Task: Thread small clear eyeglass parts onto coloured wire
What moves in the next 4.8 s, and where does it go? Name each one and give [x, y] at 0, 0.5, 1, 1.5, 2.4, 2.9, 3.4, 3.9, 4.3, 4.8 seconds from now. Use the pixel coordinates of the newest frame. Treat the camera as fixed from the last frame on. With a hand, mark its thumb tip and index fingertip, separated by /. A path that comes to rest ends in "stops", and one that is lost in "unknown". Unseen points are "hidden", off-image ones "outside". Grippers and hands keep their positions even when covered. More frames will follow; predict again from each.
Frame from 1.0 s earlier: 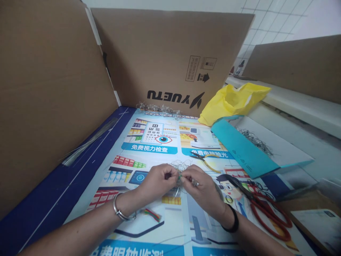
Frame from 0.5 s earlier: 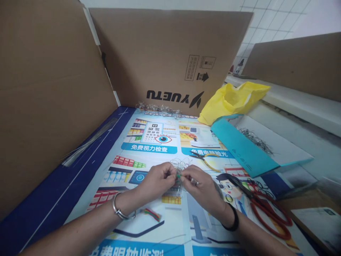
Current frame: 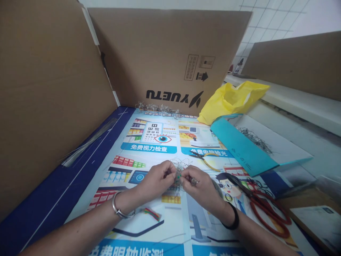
left hand: [172, 176]/[174, 178] [172, 179]/[177, 184] [174, 178]/[176, 181] [172, 177]/[174, 184] [172, 178]/[174, 182] [176, 181]/[180, 182] [175, 178]/[176, 182] [177, 177]/[177, 181] [176, 176]/[174, 178] [174, 178]/[174, 180]

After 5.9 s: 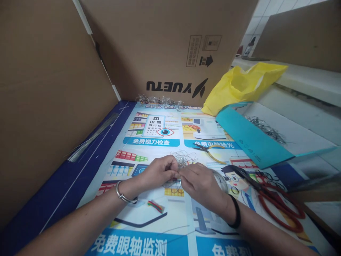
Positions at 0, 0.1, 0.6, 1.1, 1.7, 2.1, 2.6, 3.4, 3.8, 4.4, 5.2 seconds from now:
right hand: [185, 174]/[183, 182] [186, 173]/[183, 180] [188, 173]/[184, 178] [187, 172]/[183, 175] [187, 173]/[182, 176] [186, 172]/[181, 175] [185, 171]/[182, 173] [186, 174]/[183, 173] stops

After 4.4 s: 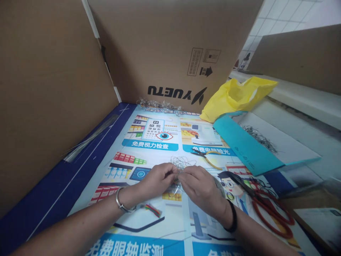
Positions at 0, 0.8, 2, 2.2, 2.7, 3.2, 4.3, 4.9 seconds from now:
right hand: [184, 177]/[180, 181] [184, 174]/[182, 180] [186, 178]/[187, 184] [185, 177]/[183, 182] stops

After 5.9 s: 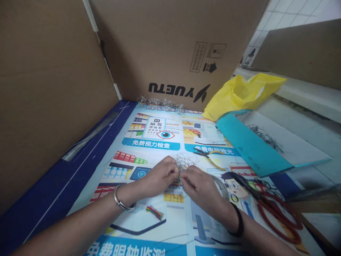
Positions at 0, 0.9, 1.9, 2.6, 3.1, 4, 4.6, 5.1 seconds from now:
left hand: [178, 172]/[175, 181] [172, 178]/[174, 186] [172, 176]/[177, 180] [175, 174]/[177, 180] [171, 171]/[176, 175] [173, 171]/[177, 175] [176, 170]/[177, 176] [176, 170]/[180, 173]
right hand: [185, 177]/[183, 184] [188, 180]/[185, 185] [188, 179]/[186, 183] [189, 175]/[187, 180] [186, 172]/[183, 175] [186, 174]/[183, 178] stops

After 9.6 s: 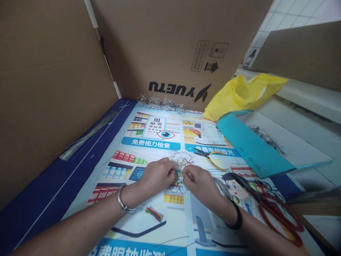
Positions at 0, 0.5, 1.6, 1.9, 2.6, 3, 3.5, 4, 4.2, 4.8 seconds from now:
right hand: [188, 175]/[186, 179] [189, 177]/[188, 181] [188, 176]/[187, 180] [189, 178]/[188, 181] [190, 179]/[188, 181] [189, 180]/[187, 182] [190, 181]/[187, 183] [191, 173]/[187, 176] [183, 176]/[184, 172] [189, 174]/[185, 178]

